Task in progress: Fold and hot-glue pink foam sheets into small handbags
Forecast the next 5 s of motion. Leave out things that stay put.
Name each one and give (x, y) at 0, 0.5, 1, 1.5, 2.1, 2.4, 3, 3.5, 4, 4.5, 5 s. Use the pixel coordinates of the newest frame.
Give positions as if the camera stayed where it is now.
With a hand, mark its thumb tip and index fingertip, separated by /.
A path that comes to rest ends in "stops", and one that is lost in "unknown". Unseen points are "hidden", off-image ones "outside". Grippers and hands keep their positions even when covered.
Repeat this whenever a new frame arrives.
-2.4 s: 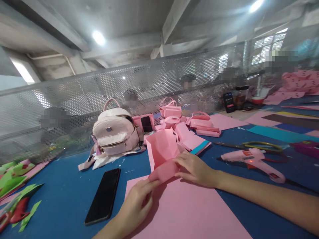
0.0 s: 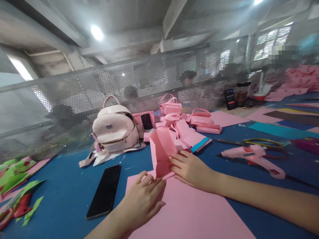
creased pink sheet: (162, 153) (162, 148) (164, 152) (161, 156) (162, 155) (162, 155) (162, 156) (157, 155) (158, 159) (160, 160) (161, 160)
right hand: (174, 172)/(174, 171) (174, 166)/(172, 167) (174, 170)/(172, 163) (173, 170)/(175, 166) (175, 166)/(176, 167) (172, 170)/(170, 164) (171, 169)/(167, 168) (168, 163)/(166, 165) (166, 160)/(166, 164) (170, 158)/(170, 162) (171, 161)/(170, 161)

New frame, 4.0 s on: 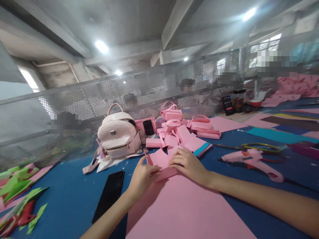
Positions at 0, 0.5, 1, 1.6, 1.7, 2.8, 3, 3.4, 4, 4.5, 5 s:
right hand: (169, 164)/(169, 168) (173, 162)/(173, 166) (174, 165)/(172, 166) (172, 172)/(168, 169) (171, 170)/(168, 170) (174, 166)/(171, 165) (173, 166)/(169, 166) (170, 167)/(171, 169) (168, 169)/(169, 172) (173, 166)/(171, 165) (173, 166)/(175, 168)

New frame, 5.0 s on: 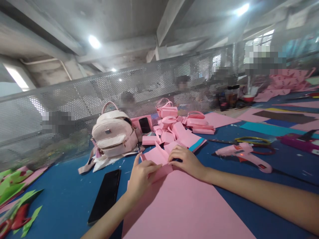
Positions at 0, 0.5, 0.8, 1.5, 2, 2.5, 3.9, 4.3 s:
creased pink sheet: (158, 162) (157, 161) (160, 163) (159, 162) (160, 162) (160, 162) (158, 155) (157, 157)
left hand: (155, 168)/(164, 167) (156, 170)/(160, 173) (157, 168)/(158, 173) (157, 170)/(160, 176) (156, 168)/(159, 174) (154, 167)/(155, 173) (158, 177)/(161, 184) (157, 174)/(160, 181)
right hand: (167, 162)/(169, 164) (163, 166)/(164, 169) (168, 160)/(169, 164) (166, 164)/(166, 168) (171, 160)/(174, 163) (171, 158)/(174, 161) (173, 176)/(170, 179) (175, 172)/(172, 176)

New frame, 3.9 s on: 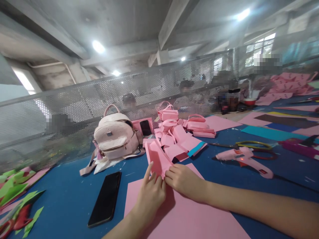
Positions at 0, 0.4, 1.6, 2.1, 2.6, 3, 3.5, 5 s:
creased pink sheet: (158, 159) (157, 160) (157, 163) (153, 165) (154, 169) (155, 165) (156, 166) (162, 175)
right hand: (173, 180)/(170, 183) (175, 175)/(171, 180) (170, 177)/(167, 179) (170, 177)/(164, 179) (169, 183)/(166, 187) (169, 172)/(170, 177) (171, 173)/(172, 180) (178, 188)/(174, 184)

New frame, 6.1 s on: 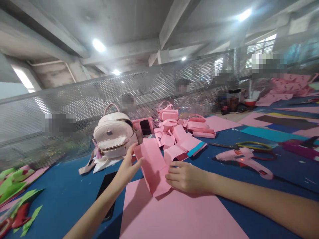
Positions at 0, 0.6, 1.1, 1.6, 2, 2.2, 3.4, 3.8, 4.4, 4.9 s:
creased pink sheet: (154, 167) (157, 169) (154, 168) (155, 168) (157, 163) (158, 161) (157, 159) (152, 160) (153, 170) (153, 166)
left hand: (142, 154)/(137, 142) (150, 166)/(148, 148) (160, 200)/(165, 188) (158, 199)/(162, 193) (156, 189)/(162, 183) (154, 186)/(163, 179) (156, 185)/(161, 187) (155, 177)/(153, 187) (158, 189)/(157, 194) (150, 189)/(154, 193)
right hand: (172, 182)/(168, 183) (170, 195)/(169, 194) unknown

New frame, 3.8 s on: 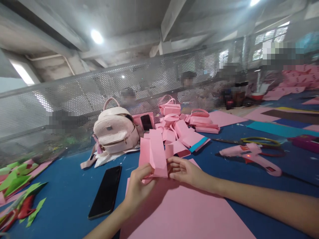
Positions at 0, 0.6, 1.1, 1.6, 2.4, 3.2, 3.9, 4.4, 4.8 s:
creased pink sheet: (154, 155) (155, 165) (155, 161) (155, 166) (152, 166) (158, 166) stops
left hand: (157, 173)/(154, 183) (160, 185)/(158, 190) (151, 185)/(155, 188) (151, 186)/(153, 183) (155, 184)/(154, 183) (153, 191)/(152, 184) (155, 189)/(154, 186) (152, 195)/(154, 188) (153, 194)/(151, 188)
right hand: (169, 176)/(165, 166) (173, 175)/(174, 181) (176, 176)/(170, 184) (173, 175)/(172, 178) (168, 184)/(165, 177) (177, 183)/(174, 175) (172, 183)/(170, 177) (175, 183)/(173, 177) (177, 181)/(176, 179)

